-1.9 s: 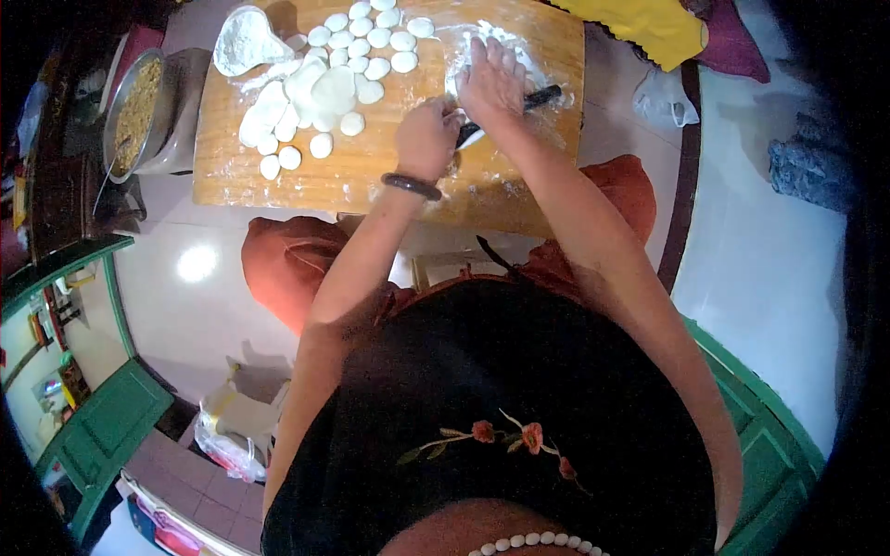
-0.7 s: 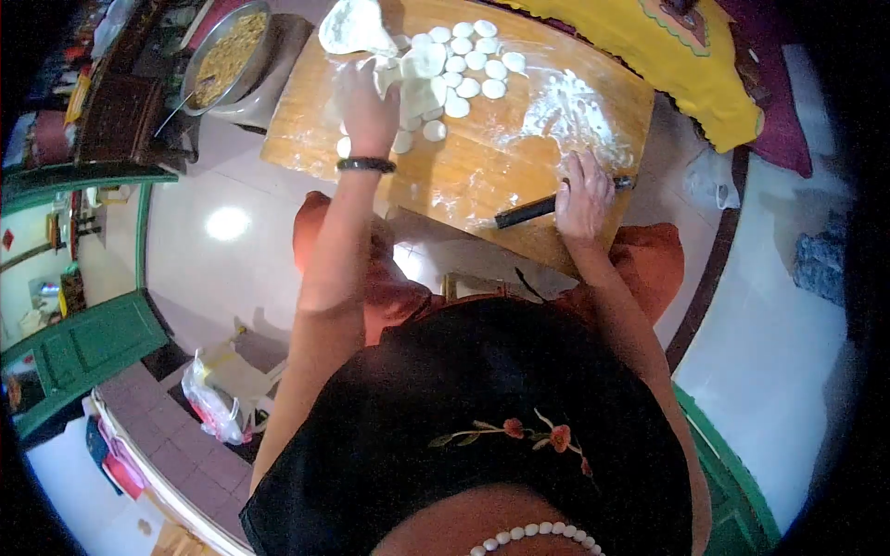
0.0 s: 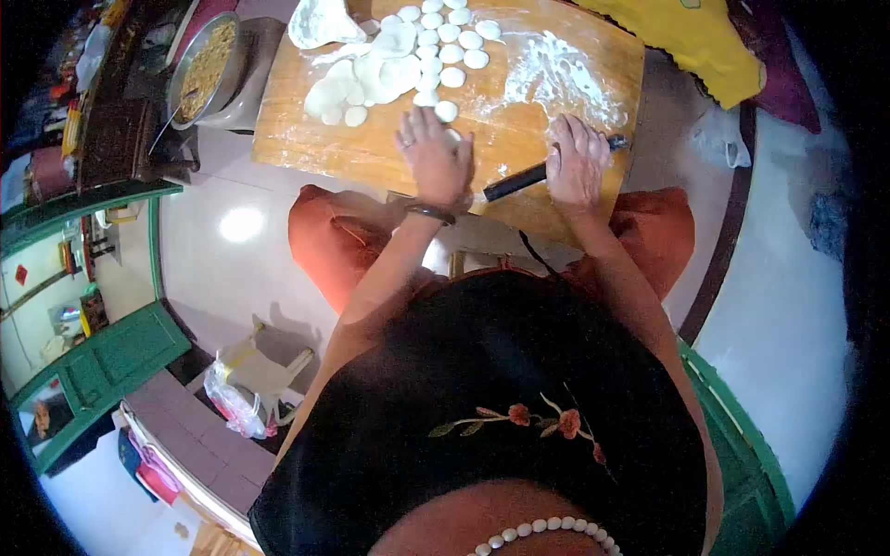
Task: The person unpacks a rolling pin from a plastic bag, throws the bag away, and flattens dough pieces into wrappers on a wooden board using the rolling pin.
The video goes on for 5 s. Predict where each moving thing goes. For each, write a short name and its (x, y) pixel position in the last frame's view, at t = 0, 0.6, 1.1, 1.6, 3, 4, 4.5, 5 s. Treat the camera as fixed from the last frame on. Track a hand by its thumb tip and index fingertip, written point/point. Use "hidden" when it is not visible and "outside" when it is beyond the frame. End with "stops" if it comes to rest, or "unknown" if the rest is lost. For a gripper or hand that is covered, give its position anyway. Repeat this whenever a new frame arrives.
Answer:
black rolling pin: (555, 167) (559, 167) (562, 139) (561, 165) (554, 173) (554, 174) (548, 167) (542, 161)
white dough piece: hidden (537, 129) (514, 108) (493, 121) (523, 151) (511, 144) stops
left hand: (470, 136)/(427, 108) (505, 132)/(497, 105) (520, 122)/(516, 108) (492, 120)/(491, 109) (514, 151)/(505, 151) (498, 139)/(491, 137) (497, 132)/(492, 131) (495, 129)/(489, 130)
right hand: (554, 149)/(562, 116) (560, 154)/(569, 126) (560, 74)/(584, 46) (577, 142)/(562, 113) (559, 152)/(565, 114) (557, 157)/(565, 118) (555, 144)/(563, 108) (543, 128)/(556, 91)

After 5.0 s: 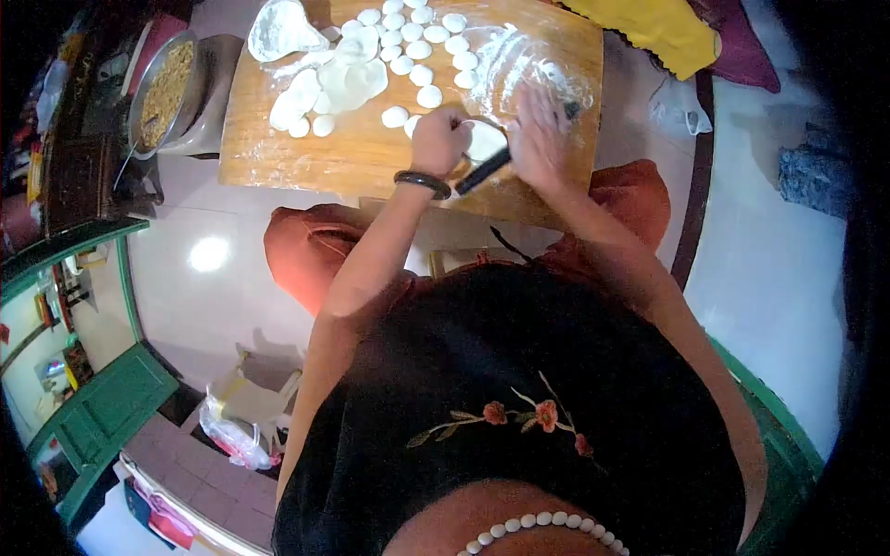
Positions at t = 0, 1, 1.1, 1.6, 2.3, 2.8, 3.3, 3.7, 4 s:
black rolling pin: (516, 150) (520, 155) (519, 152) (523, 133) (521, 116) (517, 114) (515, 116) (517, 142) (507, 120)
white dough piece: (484, 140) (355, 84) stops
white dough piece: (413, 126) (413, 126) (413, 126) (496, 130) hidden hidden hidden (483, 132) (474, 120)
white dough piece: (395, 117) (395, 117) (395, 117) (447, 84) stops
left hand: (467, 124)/(461, 126) (348, 89)/(333, 81) (393, 116)/(383, 113) (494, 120)/(491, 114) (491, 120)/(479, 115) (488, 115)/(477, 113) (480, 116)/(473, 111) (474, 125)/(467, 125) (470, 112)/(459, 111)
right hand: (514, 118)/(524, 81) (522, 136)/(527, 102) (518, 134)/(521, 92) (525, 108)/(519, 69) (500, 85)/(500, 46) (499, 83)/(501, 46) (496, 82)/(502, 44) (520, 116)/(521, 79) (499, 84)/(504, 46)

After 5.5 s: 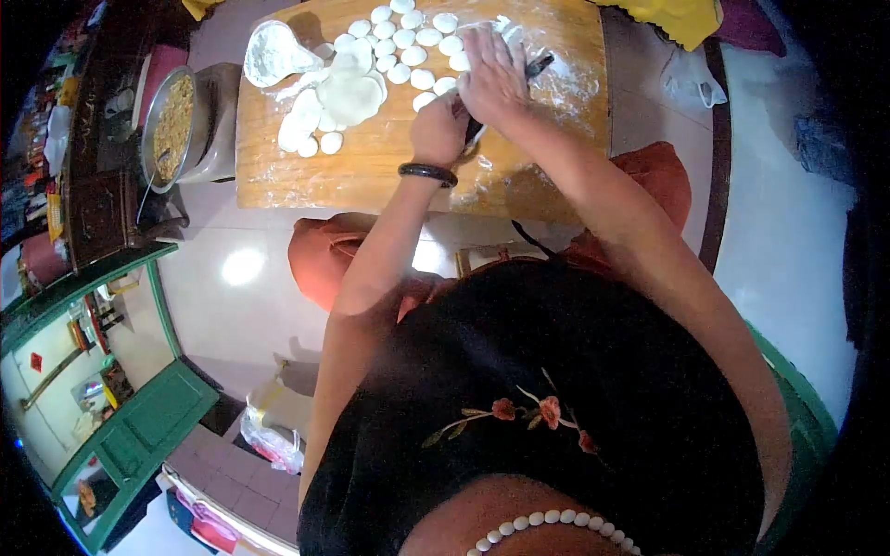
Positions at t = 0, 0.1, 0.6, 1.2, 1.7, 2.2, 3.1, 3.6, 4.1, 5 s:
black rolling pin: (501, 104) (501, 108) (521, 134) (521, 132) (520, 139) (520, 140) (521, 146) (519, 141) stops
white dough piece: hidden (470, 133) (351, 86) (350, 95) (350, 95) (350, 95) (350, 95) (350, 95) (350, 95) hidden
white dough piece: (445, 86) (445, 86) (445, 86) (486, 134) (481, 133) (484, 135) (474, 133) (472, 133) (472, 137) (351, 87)
left hand: (470, 111)/(460, 106) (468, 113)/(462, 111) (363, 76)/(357, 65) (484, 137)/(480, 130) (475, 130)/(468, 141) (476, 139)/(469, 137) (463, 128)/(458, 130) (457, 125)/(454, 132) (455, 123)/(450, 124) (352, 91)/(331, 78)
right hand: (470, 73)/(475, 33) (472, 72)/(477, 32) (522, 120)/(524, 84) (524, 117)/(520, 75) (520, 114)/(519, 76) (520, 116)/(517, 78) (523, 123)/(525, 83) (520, 124)/(528, 83) (512, 110)/(514, 72) (528, 124)/(537, 109)

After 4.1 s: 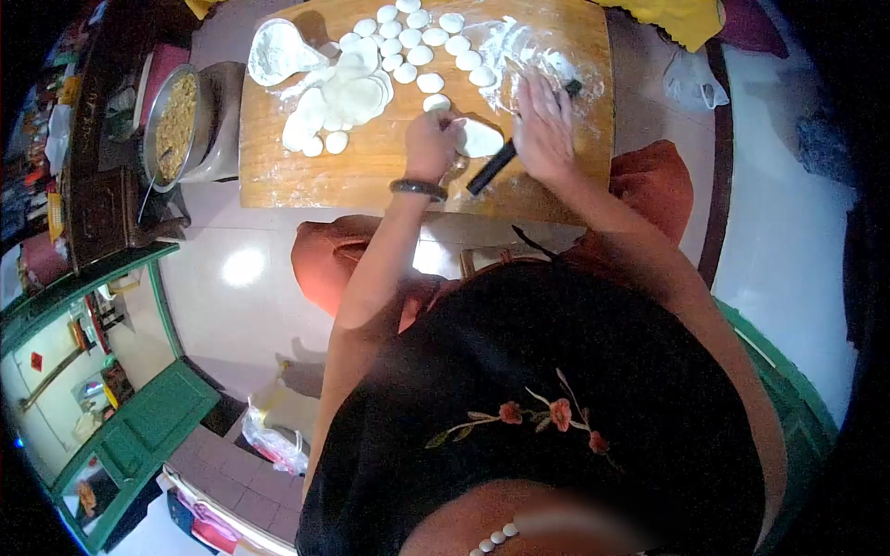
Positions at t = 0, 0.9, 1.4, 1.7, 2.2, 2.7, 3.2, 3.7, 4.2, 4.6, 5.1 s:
black rolling pin: (524, 138) (529, 140) (550, 137) (546, 116) (548, 127) (541, 140) (540, 143) (541, 145) (543, 145) (522, 111) (519, 106)
white dough piece: (478, 138) (357, 87) stops
white dough piece: (481, 76) (481, 76) (496, 74) (505, 94) (520, 126) (517, 132) (517, 135) (511, 130) (497, 123) (497, 123) (497, 130)
left hand: (461, 123)/(456, 124) (358, 90)/(336, 77) (501, 87)/(500, 83) (517, 120)/(511, 114) (516, 123)/(506, 125) (512, 133)/(503, 133) (504, 133)/(501, 138) (495, 128)/(487, 128) (487, 121)/(478, 122) (491, 105)/(483, 100) (492, 106)/(484, 103)
right hand: (519, 111)/(521, 73) (535, 125)/(544, 110) (561, 115)/(558, 85) (526, 80)/(531, 45) (537, 95)/(541, 61) (543, 111)/(546, 75) (543, 119)/(549, 83) (549, 131)/(554, 94) (544, 121)/(553, 84) (499, 69)/(507, 32) (491, 66)/(499, 28)

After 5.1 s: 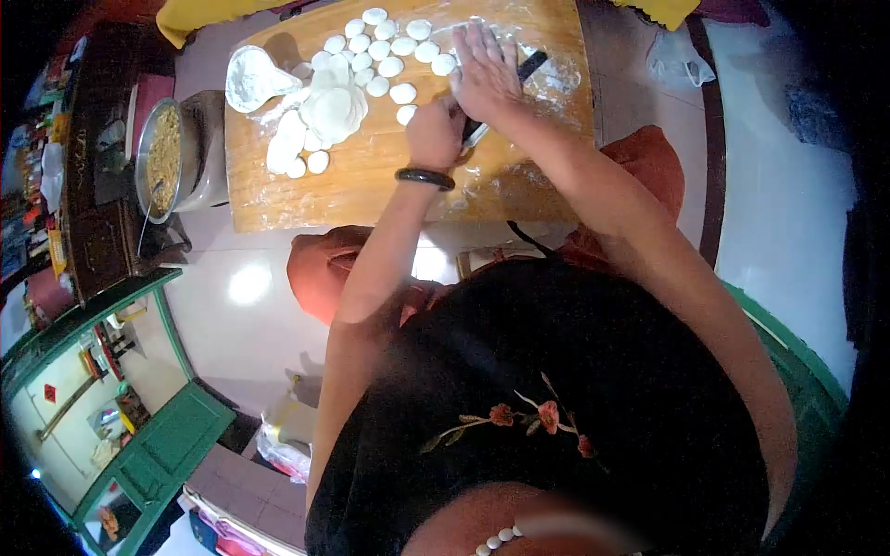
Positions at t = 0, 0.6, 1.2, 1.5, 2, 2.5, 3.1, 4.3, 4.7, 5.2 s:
black rolling pin: (494, 107) (494, 109) (517, 137) (521, 133) (507, 98) (520, 118) (520, 126) (511, 128) (520, 135) (514, 136)
white dough piece: (474, 133) (477, 140) (332, 108) stops
white dough piece: (406, 115) (406, 115) (406, 115) (413, 114) (431, 100) (472, 105) (479, 117) (484, 132) (470, 131) (470, 142)
left hand: (466, 110)/(458, 108) (466, 120)/(457, 120) (325, 106)/(317, 95) (415, 115)/(402, 107) (434, 99)/(434, 102) (471, 101)/(467, 106) (470, 109)/(462, 109) (476, 138)/(468, 138) (456, 130)/(453, 131) (452, 140)/(448, 139)
right hand: (461, 70)/(465, 30) (465, 80)/(467, 39) (518, 124)/(520, 96) (528, 110)/(533, 99) (482, 66)/(475, 28) (533, 105)/(506, 75) (521, 99)/(512, 67) (504, 109)/(499, 71) (514, 116)/(509, 76) (504, 112)/(499, 74)

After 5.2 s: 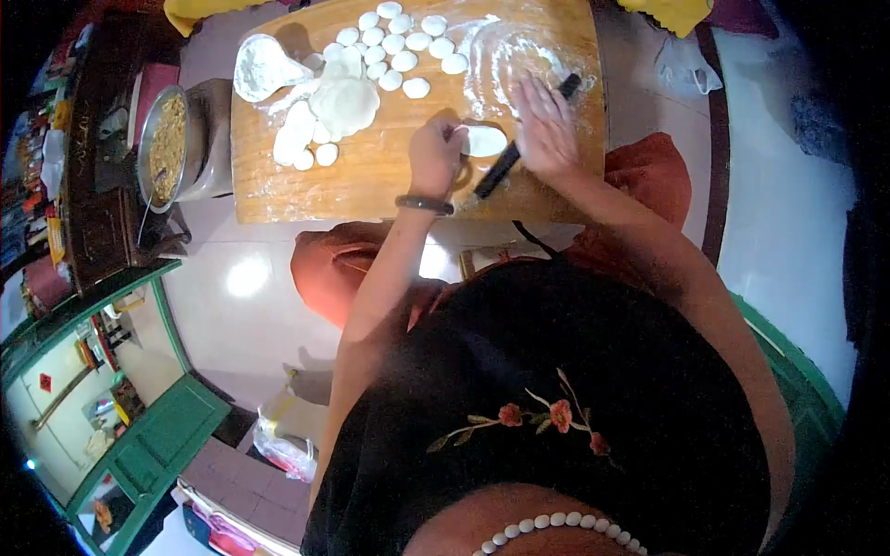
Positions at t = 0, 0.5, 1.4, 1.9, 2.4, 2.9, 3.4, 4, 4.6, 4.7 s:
black rolling pin: (527, 136) (520, 132) (501, 109) (537, 139) (534, 135) (526, 114) (525, 115) (514, 124) (527, 138) (534, 144)
white dough piece: (483, 140) (480, 141) (483, 147) (360, 111) stops
white dough piece: (455, 64) (455, 64) (455, 64) (455, 64) (463, 72) (490, 126) (487, 128) (482, 129) (489, 141) (481, 131)
left hand: (465, 137)/(461, 136) (458, 128)/(451, 129) (469, 123)/(458, 118) (355, 112)/(347, 102) (474, 84)/(478, 74) (489, 120)/(479, 117) (486, 124)/(480, 121) (479, 122)/(473, 120) (472, 127)/(465, 129) (469, 132)/(465, 133)
right hand: (517, 112)/(514, 74) (512, 109)/(509, 69) (466, 84)/(464, 45) (538, 131)/(536, 99) (542, 122)/(532, 89) (498, 84)/(496, 47) (496, 88)/(492, 51) (496, 85)/(495, 46) (520, 106)/(512, 71) (532, 119)/(524, 84)

